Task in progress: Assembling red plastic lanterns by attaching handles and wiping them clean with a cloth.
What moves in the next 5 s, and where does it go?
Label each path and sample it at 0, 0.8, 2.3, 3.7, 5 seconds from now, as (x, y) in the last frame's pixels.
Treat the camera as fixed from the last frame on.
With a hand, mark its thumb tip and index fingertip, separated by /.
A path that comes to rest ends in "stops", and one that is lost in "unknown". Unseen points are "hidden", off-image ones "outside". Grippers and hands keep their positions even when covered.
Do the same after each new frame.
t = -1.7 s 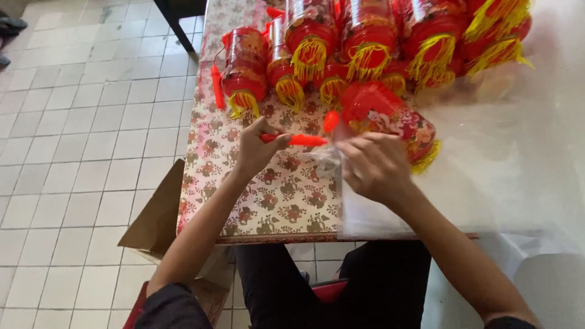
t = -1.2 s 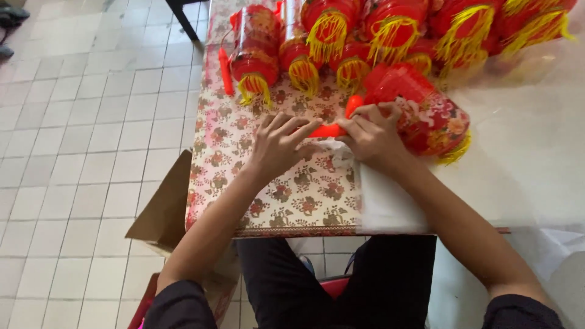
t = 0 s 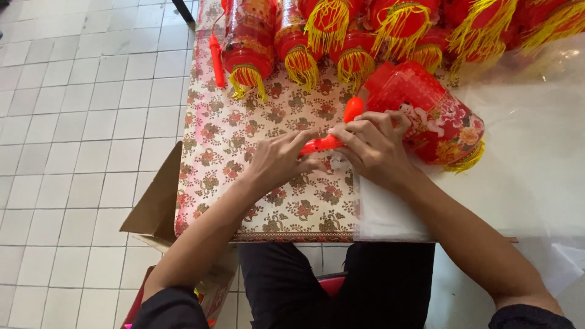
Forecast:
red plastic handle tube: (307, 146) (312, 144) (315, 150) (300, 133) (252, 104)
red handle cap with cord: (332, 142) (332, 143) (328, 147) (327, 129) (327, 129)
blue and white battery: hidden hidden hidden (365, 159) (274, 161)
blue and white battery: hidden hidden hidden (373, 165) (278, 168)
small roll of clear tape: hidden hidden hidden (366, 167) (274, 168)
left hand: (324, 164)/(318, 136) (324, 149)/(319, 138) (324, 156)/(324, 157) (304, 131)/(315, 142) (256, 104)/(271, 114)
right hand: (335, 148)/(334, 129) (330, 147)/(329, 133) (329, 146)/(328, 145) (366, 187)/(392, 160) (274, 183)/(284, 157)

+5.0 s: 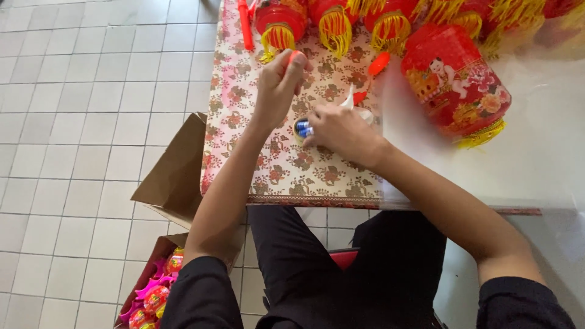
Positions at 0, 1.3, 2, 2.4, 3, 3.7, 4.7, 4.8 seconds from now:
red plastic handle tube: (293, 58) (310, 88) (309, 86) (309, 87) (309, 87) (300, 79) stops
blue and white battery: (303, 125) (331, 146) (317, 139) (316, 136) (320, 128) (319, 129) (300, 106) (303, 110)
blue and white battery: (306, 133) (341, 151) (317, 147) (318, 155) (307, 160) (314, 146) (311, 110) (325, 104)
small roll of clear tape: (303, 132) (306, 113) stops
left hand: (299, 57)/(310, 71) (328, 99)/(319, 95) (329, 93)/(319, 92) (329, 95)/(318, 91) (330, 93)/(316, 91) (320, 83)/(308, 85) (312, 82)/(302, 73) (311, 78)/(309, 70)
right hand: (303, 147)/(313, 122) (347, 147)/(331, 139) (325, 149)/(324, 133) (325, 139)/(327, 131) (331, 159)/(315, 148) (322, 148)/(318, 143) (318, 110)/(312, 104) (337, 102)/(329, 97)

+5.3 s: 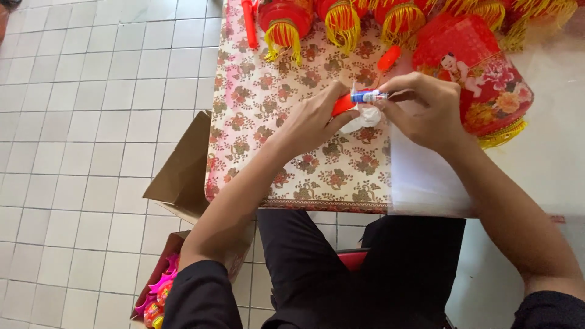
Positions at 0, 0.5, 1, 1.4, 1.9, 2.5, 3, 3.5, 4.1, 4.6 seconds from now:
red plastic handle tube: (342, 105) (324, 90) (309, 85) (318, 83) (329, 89) (335, 95) (325, 88) (332, 76) (328, 111) (323, 101)
red handle cap with cord: (363, 96) (363, 96) (363, 96) (363, 96) (363, 96) (362, 96) (362, 96) (370, 78) (348, 104) (353, 97)
blue and white battery: (309, 112) (311, 112) (314, 112) (326, 103) (358, 85) (347, 91) (341, 80) (343, 70) hidden hidden
left hand: (354, 116)/(346, 98) (337, 93)/(339, 91) (322, 87)/(319, 87) (328, 90)/(330, 58) (340, 96)/(345, 70) (343, 104)/(347, 79) (336, 91)/(341, 72) (329, 83)/(336, 62) (334, 103)/(323, 122) (341, 119)/(323, 102)
right hand: (374, 101)/(379, 88) (376, 105)/(368, 83) (325, 117)/(322, 105) (327, 109)/(327, 88) (363, 85)/(365, 75) (355, 96)/(349, 90) (369, 103)/(354, 81) (363, 84)/(367, 69) (355, 104)/(344, 105) (350, 104)/(350, 87)

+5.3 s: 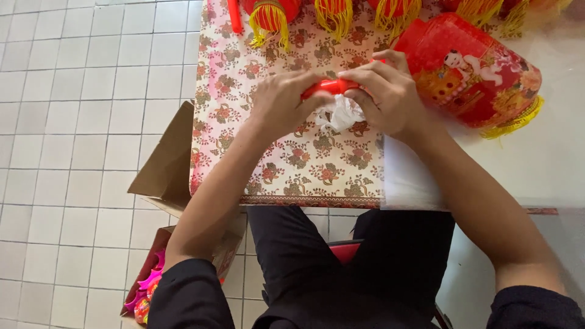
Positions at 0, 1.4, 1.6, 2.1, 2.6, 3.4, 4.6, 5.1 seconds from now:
red printed lantern with yellow tassel: (471, 73) (471, 73) (471, 73) (471, 73) (505, 78) (423, 53) (433, 39) (440, 35)
red plastic handle tube: (315, 90) (314, 84) (326, 88) (329, 90) (331, 77) (298, 55) (300, 77) (302, 80)
red handle cap with cord: (345, 86) (347, 84) (348, 86) (354, 83) (355, 66) (295, 13) (299, 25) (308, 43)
left hand: (332, 95)/(330, 82) (334, 92)/(319, 77) (332, 82)/(320, 89) (336, 101)/(329, 84) (334, 85)/(332, 61) (301, 60)/(316, 32) (297, 66)/(320, 70) (299, 68)/(319, 81)
right hand: (344, 91)/(343, 75) (340, 92)/(342, 76) (350, 82)/(349, 82) (349, 89)/(347, 76) (397, 54)/(400, 23) (496, 28)/(440, 11) (379, 73)/(504, 43) (389, 80)/(515, 38)

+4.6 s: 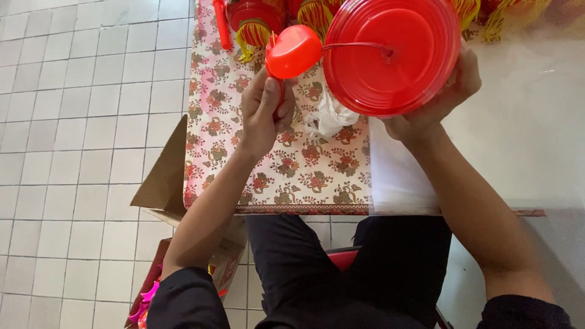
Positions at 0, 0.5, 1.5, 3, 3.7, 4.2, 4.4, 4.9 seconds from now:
red printed lantern with yellow tassel: (391, 53) (397, 50) (432, 55) (440, 68) stops
red plastic handle tube: (277, 91) (278, 95) (281, 90) (310, 102) (307, 102) stops
red handle cap with cord: (272, 43) (285, 59) (302, 81) (333, 100) stops
left hand: (273, 81)/(296, 84) (273, 84)/(296, 94) (293, 93)/(291, 82) (323, 105)/(315, 91) (322, 107)/(314, 91) (329, 123)/(317, 89) (323, 107)/(315, 93) (326, 114)/(318, 92)
right hand: (351, 85)/(452, 56) (360, 91)/(461, 50) (402, 82)/(417, 18) (323, 108)/(333, 89) (323, 103)/(330, 87) (322, 107)/(327, 87) (323, 104)/(330, 87) (322, 103)/(326, 90)

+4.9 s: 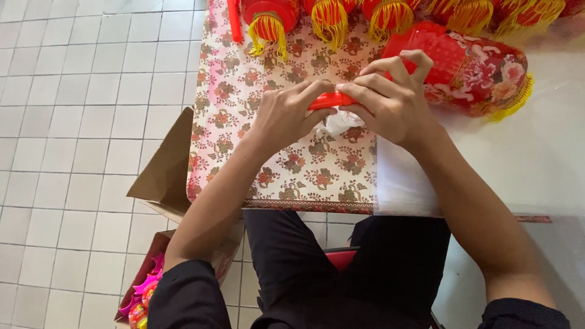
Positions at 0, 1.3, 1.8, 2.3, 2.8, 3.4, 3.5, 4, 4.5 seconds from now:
red plastic handle tube: (319, 101) (316, 104) (312, 87) (304, 79) (286, 64) (301, 76) (302, 77) (277, 50) (287, 58)
red handle cap with cord: (344, 99) (339, 102) (356, 134) (356, 134) (356, 134) (356, 134) (356, 134) hidden hidden
blue and white battery: hidden hidden (330, 82) (335, 84) (297, 106) (295, 108) stops
blue and white battery: hidden hidden hidden hidden hidden hidden (340, 99) (315, 103) (299, 110)
left hand: (338, 111)/(332, 89) (336, 112)/(329, 94) (320, 88)/(321, 85) (302, 78)/(313, 74) (293, 63)/(291, 54) (302, 75)/(325, 83) (301, 79)/(327, 82) (278, 52)/(277, 41) (288, 57)/(287, 48)
right hand: (336, 100)/(340, 87) (332, 104)/(334, 93) (348, 100)/(341, 90) (343, 95)/(351, 84) (320, 114)/(300, 109) (338, 83)/(320, 88) (336, 83)/(321, 89) (315, 100)/(313, 100) (312, 113)/(297, 85)

